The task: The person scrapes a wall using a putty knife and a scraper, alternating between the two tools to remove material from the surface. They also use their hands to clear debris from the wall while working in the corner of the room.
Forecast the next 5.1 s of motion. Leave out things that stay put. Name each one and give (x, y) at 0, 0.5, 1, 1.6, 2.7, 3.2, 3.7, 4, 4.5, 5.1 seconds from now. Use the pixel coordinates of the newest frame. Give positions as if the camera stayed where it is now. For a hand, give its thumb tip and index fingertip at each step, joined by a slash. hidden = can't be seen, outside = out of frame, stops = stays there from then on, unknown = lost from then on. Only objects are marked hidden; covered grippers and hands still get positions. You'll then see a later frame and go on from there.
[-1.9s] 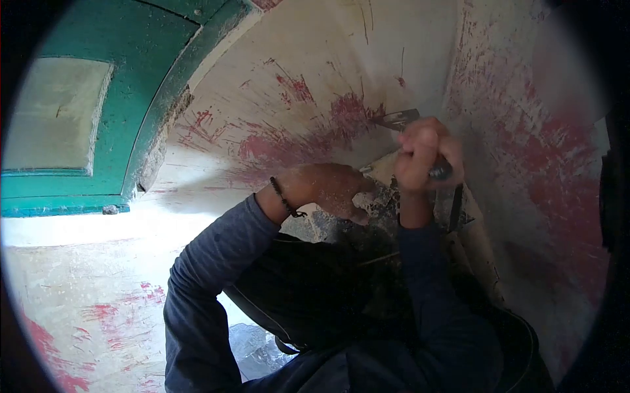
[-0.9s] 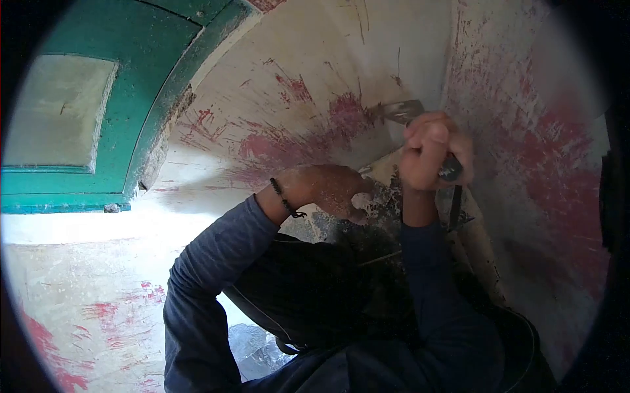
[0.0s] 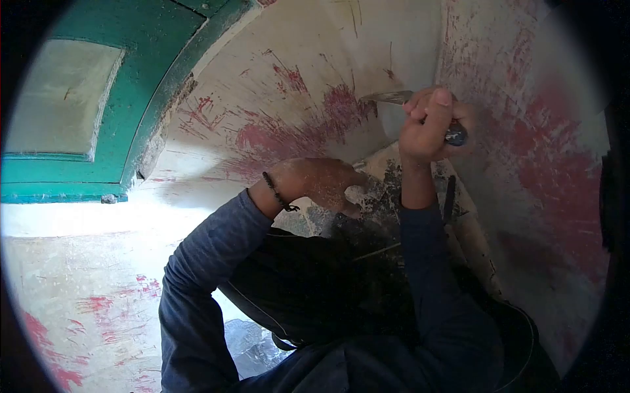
wide metal scraper with black and orange handle: (404, 99) (402, 108) (405, 98) (397, 104) (413, 97) (414, 106) (401, 113) (400, 111) (405, 102) (402, 112)
left hand: (354, 214)/(360, 188) (367, 214)/(370, 188) (357, 206)/(361, 185) stops
right hand: (443, 93)/(432, 110) (424, 94)/(417, 104) (436, 96)/(427, 112) (421, 97)/(416, 111) (450, 107)/(432, 119) (455, 119)/(439, 128) (422, 123)/(408, 137) (423, 112)/(415, 127) (436, 109)/(426, 122) (425, 107)/(418, 120)

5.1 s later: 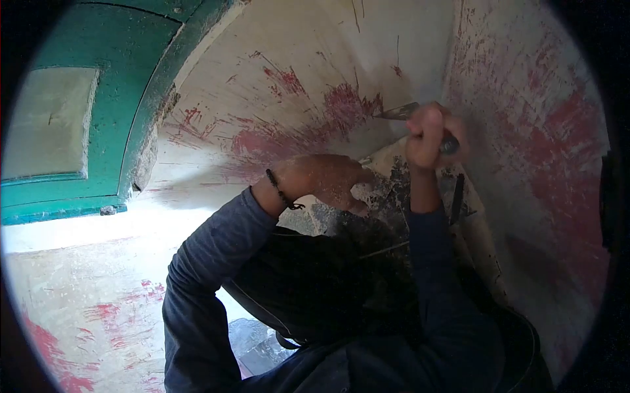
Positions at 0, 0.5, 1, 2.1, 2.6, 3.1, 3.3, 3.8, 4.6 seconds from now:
right hand: (435, 109)/(426, 123) (436, 119)/(428, 129) (458, 118)/(448, 129) (455, 116)/(441, 125) (445, 118)/(433, 129) (439, 114)/(432, 128) (436, 115)/(430, 126) (443, 111)/(432, 127) (434, 123)/(427, 134)

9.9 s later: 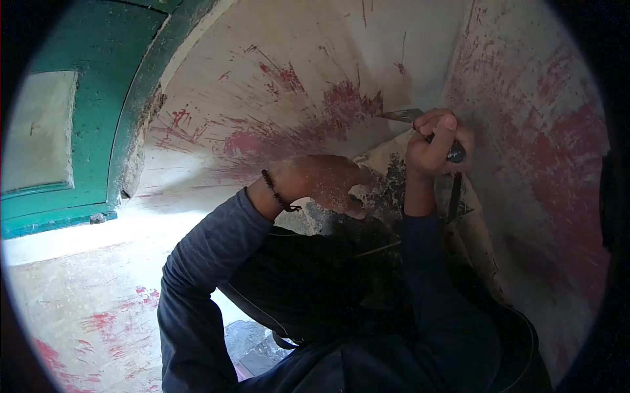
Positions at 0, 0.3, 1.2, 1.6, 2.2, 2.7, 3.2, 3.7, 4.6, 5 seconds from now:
right hand: (447, 119)/(437, 131) (447, 124)/(432, 142) (448, 130)/(435, 145) (429, 130)/(414, 142) (425, 128)/(415, 134) (432, 121)/(420, 137) (427, 124)/(417, 129) (438, 137)/(422, 146) (432, 133)/(415, 142) (436, 114)/(417, 125)

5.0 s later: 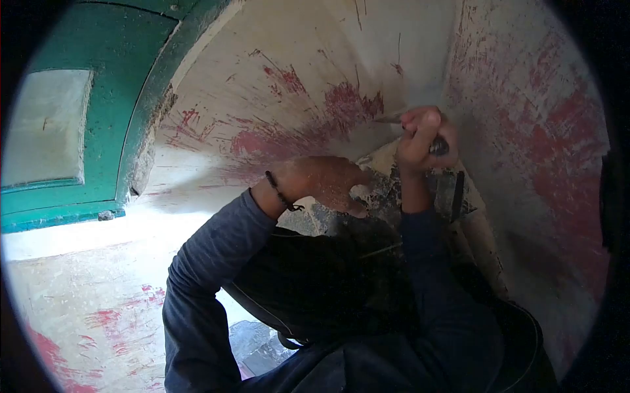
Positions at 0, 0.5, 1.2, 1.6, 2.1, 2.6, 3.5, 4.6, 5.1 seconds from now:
wide metal scraper with black and orange handle: (403, 120) (405, 120) (402, 120) (405, 121) (401, 122) (402, 121) (431, 145) (410, 162) (380, 144)
left hand: (361, 216)/(364, 191) (362, 214)/(364, 190) (361, 214)/(364, 190) (358, 216)/(359, 191) (361, 215)/(363, 191) (364, 218)/(367, 193) (378, 176)/(390, 143) (378, 201)/(378, 185) (393, 154)/(389, 146)
right hand: (431, 111)/(414, 123) (436, 122)/(420, 131) (428, 112)/(418, 122) (435, 112)/(420, 120) (431, 116)/(419, 127) (429, 113)/(419, 126) (436, 122)/(428, 138) (459, 140)/(454, 140) (410, 161)/(405, 159)

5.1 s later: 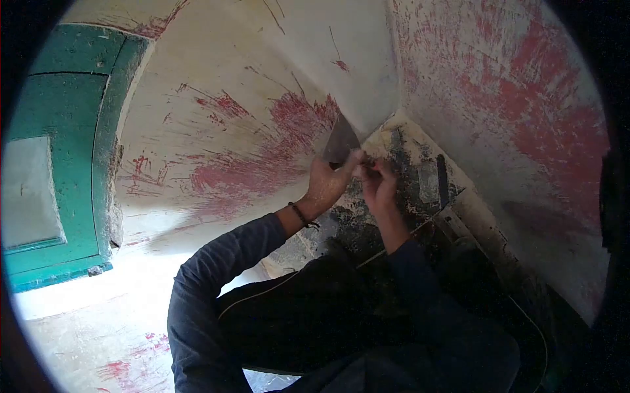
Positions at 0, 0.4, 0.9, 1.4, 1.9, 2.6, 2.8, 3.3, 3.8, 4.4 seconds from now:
wide metal scraper with black and orange handle: (348, 149) (334, 159) (329, 156) (338, 156) (338, 151) (341, 152) (334, 143) (337, 159) (338, 156) (334, 154)
left hand: (361, 156)/(356, 148) (333, 149)/(336, 159) (333, 147)/(335, 147) (336, 149)/(344, 156) (337, 143)/(344, 148) (337, 148)/(343, 150) (330, 135)/(343, 142) (333, 153)/(342, 160) (333, 149)/(344, 157) (328, 148)/(340, 156)
right hand: (383, 158)/(378, 158) (345, 181)/(350, 155) (339, 184)/(347, 154) (346, 175)/(353, 143) (346, 172)/(356, 139) (348, 173)/(355, 141) (347, 166)/(353, 131) (343, 181)/(352, 150) (346, 176)/(352, 145) (340, 178)/(350, 147)

